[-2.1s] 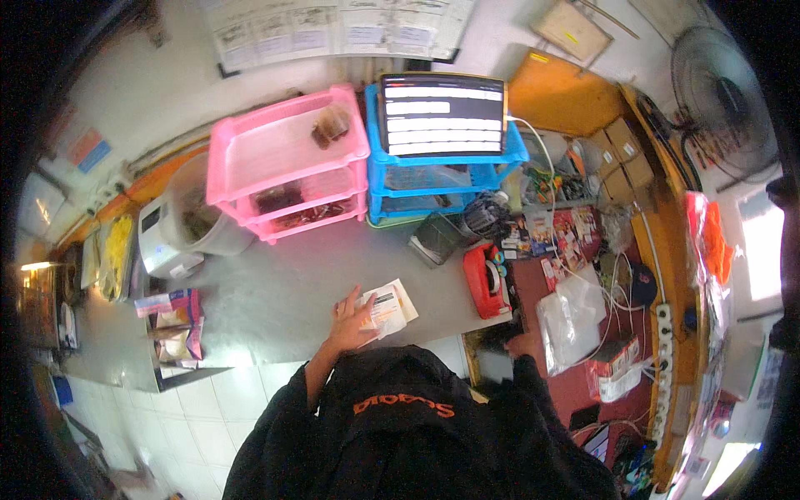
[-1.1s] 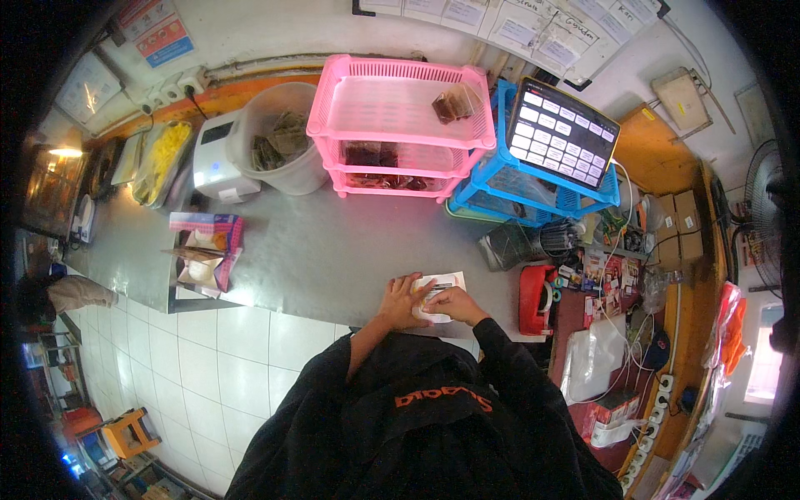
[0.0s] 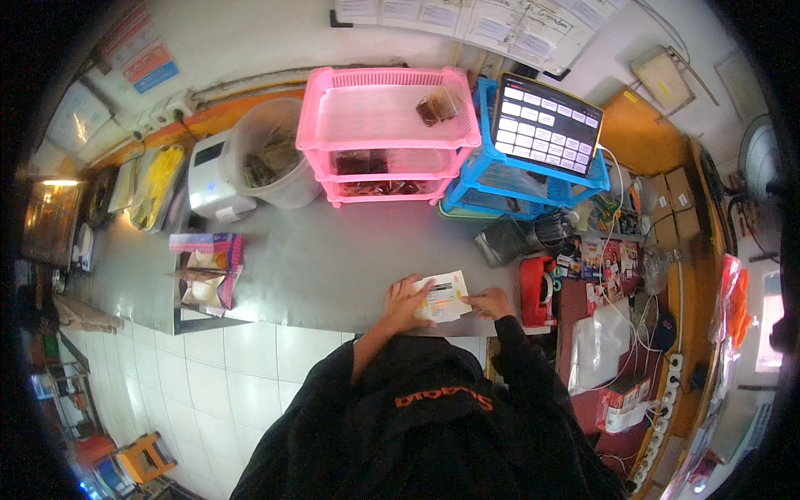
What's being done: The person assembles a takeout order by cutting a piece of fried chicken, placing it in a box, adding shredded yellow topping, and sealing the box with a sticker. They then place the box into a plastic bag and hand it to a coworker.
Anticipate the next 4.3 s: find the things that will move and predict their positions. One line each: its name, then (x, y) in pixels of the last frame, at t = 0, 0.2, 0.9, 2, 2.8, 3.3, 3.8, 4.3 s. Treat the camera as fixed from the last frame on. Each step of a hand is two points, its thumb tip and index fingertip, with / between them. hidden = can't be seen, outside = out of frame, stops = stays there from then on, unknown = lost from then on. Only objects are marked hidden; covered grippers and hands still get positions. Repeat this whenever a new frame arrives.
white and yellow takeout box: (441, 297) (432, 299) (444, 280) stops
clear plastic bag: (600, 346) (600, 346) (589, 339) (632, 342) (542, 345) (472, 331) (455, 296) (536, 303)
left hand: (433, 325)/(429, 279) (425, 315)/(397, 283) (383, 303)/(367, 289) (579, 329)/(586, 315) (525, 336)/(537, 327) (480, 311)/(479, 300) (401, 279)/(399, 263) (434, 274)/(442, 257)
right hand: (466, 303)/(478, 302) (485, 322)/(488, 320) (593, 337)/(593, 339) (649, 350)/(648, 344) (530, 345)/(543, 341) (488, 325)/(501, 322) (512, 306)/(522, 280) (578, 271)/(575, 250)

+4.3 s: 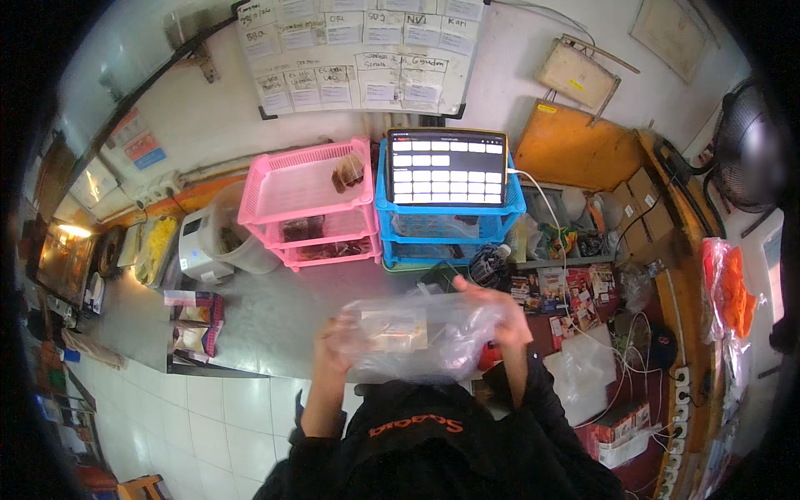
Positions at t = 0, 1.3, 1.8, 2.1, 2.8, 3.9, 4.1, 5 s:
white and yellow takeout box: (392, 330) (392, 330) (392, 330) hidden hidden (350, 327) (282, 339) (141, 422)
clear plastic bag: (419, 335) (397, 365) (416, 327) (409, 315) (326, 346) (268, 377) (248, 393) (140, 415)
small clear wrapped packet: hidden hidden (519, 231) (388, 336) hidden hidden hidden hidden
left hand: (346, 318)/(357, 304) (379, 403)/(341, 371) (389, 359)/(357, 317) (395, 354)/(373, 320) (323, 388)/(283, 354) (275, 407)/(229, 368) (264, 421)/(213, 382) (143, 407)/(126, 396)
right hand: (481, 301)/(473, 280) (518, 207)/(521, 207) (515, 250)/(517, 243) (393, 341)/(382, 327) (346, 366)/(327, 358) (352, 344)/(333, 292) (309, 374)/(279, 336) (154, 428)/(139, 417)

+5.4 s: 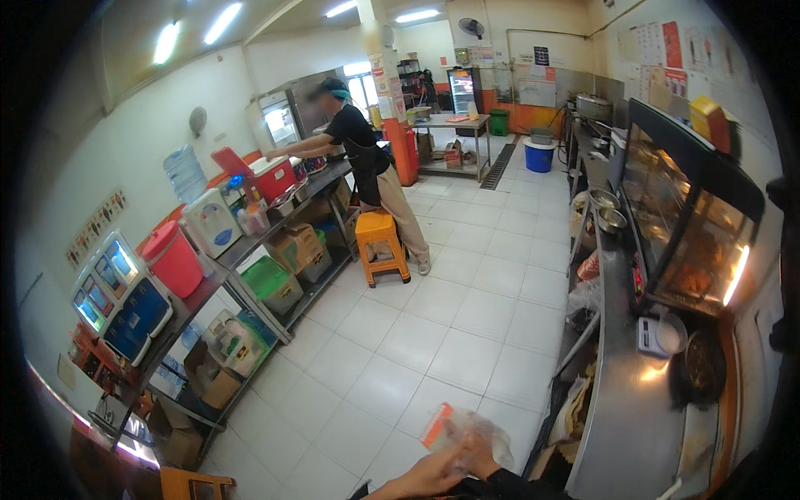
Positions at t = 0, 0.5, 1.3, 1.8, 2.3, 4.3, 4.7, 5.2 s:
white and yellow takeout box: (450, 430) (436, 298) (493, 196) (490, 204) (482, 209) (380, 316) (310, 293) (266, 337)
clear plastic bag: (475, 437) (441, 300) (487, 196) (484, 203) (478, 212) (377, 323) (306, 299) (247, 340)
left hand: (451, 474)/(461, 430) (435, 303)/(418, 284) (485, 196)/(467, 195) (484, 199)/(466, 199) (481, 214)/(463, 210) (392, 357)/(368, 364) (322, 307)/(302, 319) (219, 310)/(206, 336)
right hand: (446, 454)/(449, 427) (571, 168)/(562, 160) (544, 104)/(546, 109) (551, 114)/(545, 114) (486, 213)/(477, 209) (362, 303)/(358, 309) (305, 295)/(296, 306) (272, 362)/(254, 367)

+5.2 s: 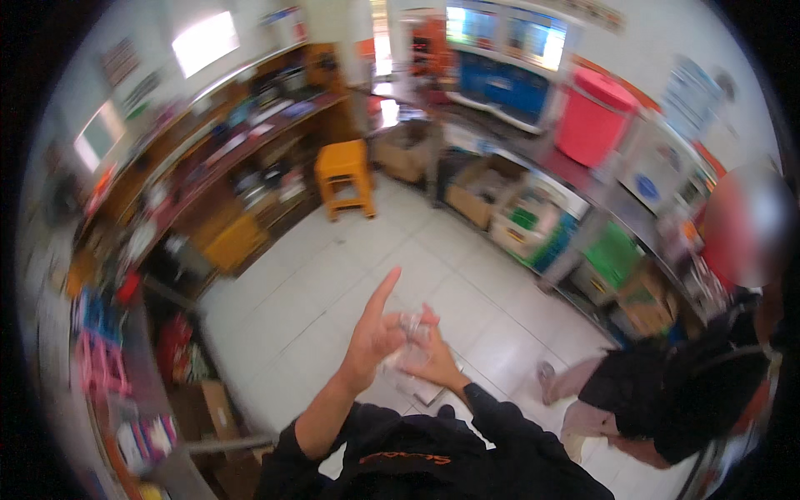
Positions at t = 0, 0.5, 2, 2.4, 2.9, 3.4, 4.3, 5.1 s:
white and yellow takeout box: (419, 381) (231, 369) (88, 288) (111, 315) (127, 325) stops
clear plastic bag: (410, 350) (243, 361) (89, 285) (109, 311) (136, 335) (133, 333) (134, 333) (127, 329)
left hand: (397, 343)/(389, 279) (235, 361)/(239, 308) (102, 297)/(96, 292) (107, 316)/(107, 321) (135, 336)/(138, 338) (132, 333)/(135, 335) (135, 336)/(135, 338) (129, 334)/(127, 333)
right hand: (399, 370)/(402, 332) (232, 372)/(218, 365) (89, 286)/(86, 288) (106, 311)/(106, 313) (113, 323)/(113, 327) (125, 335)/(125, 334) (113, 325)/(114, 323) (131, 326)/(120, 323)

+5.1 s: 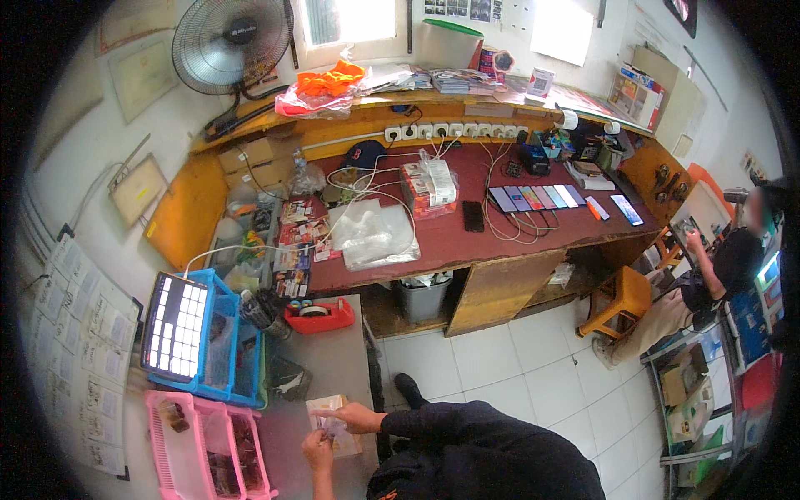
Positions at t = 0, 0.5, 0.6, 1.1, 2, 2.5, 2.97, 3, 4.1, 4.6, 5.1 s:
white and yellow takeout box: (332, 422) (332, 422) (332, 422) (332, 422) (332, 422) (465, 368) (457, 262) (452, 256) (440, 228) stops
clear plastic bag: (332, 427) (326, 427) (323, 431) (327, 435) (324, 440) (452, 361) (449, 260) (444, 254) (435, 228) stops
printed paper receipt: (612, 126) (612, 126) (612, 126) (612, 126) (612, 126) (612, 126) (612, 126) (612, 126) (613, 124) (617, 109) (511, 155)
left hand: (332, 437)/(327, 433) (329, 429)/(328, 428) (332, 430)/(330, 427) (333, 431)/(332, 428) (324, 440)/(322, 440) (430, 346)/(435, 347) (424, 235)/(426, 239) (422, 229)/(424, 233) (535, 198)/(522, 194) (542, 191)/(533, 184) (526, 190)/(515, 168)
right hand: (343, 426)/(313, 412) (345, 434)/(332, 420) (342, 434)/(334, 424) (339, 425)/(338, 426) (327, 424)/(327, 423) (468, 349)/(459, 345) (552, 274)/(548, 279) (556, 266)/(552, 271) (612, 129)/(618, 127) (618, 122)/(615, 101) (524, 169)/(496, 139)

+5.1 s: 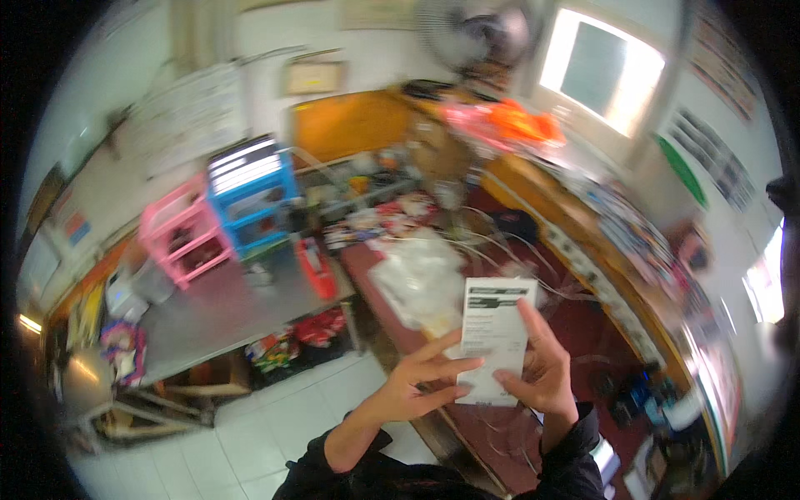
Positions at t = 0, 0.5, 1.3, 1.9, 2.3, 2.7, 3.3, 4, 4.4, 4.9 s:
printed paper receipt: (495, 341) (228, 347) (239, 325) (472, 352) (467, 346) (466, 348) (465, 352) (465, 351) (465, 351) hidden
left hand: (457, 393)/(472, 357) (239, 367)/(220, 341) (249, 350)/(231, 318) (462, 362)/(480, 346) (446, 360)/(475, 334) (445, 365)/(477, 334) (445, 365)/(475, 337) (443, 362)/(469, 334) (458, 362)/(477, 327) outside
right hand: (496, 376)/(514, 307) (328, 265)/(330, 266) (348, 309)/(356, 309) (476, 442)/(476, 445) (481, 382)/(479, 385) (450, 349)/(454, 354) (465, 376)/(475, 381) (470, 360)/(490, 356) (477, 376)/(515, 373) outside

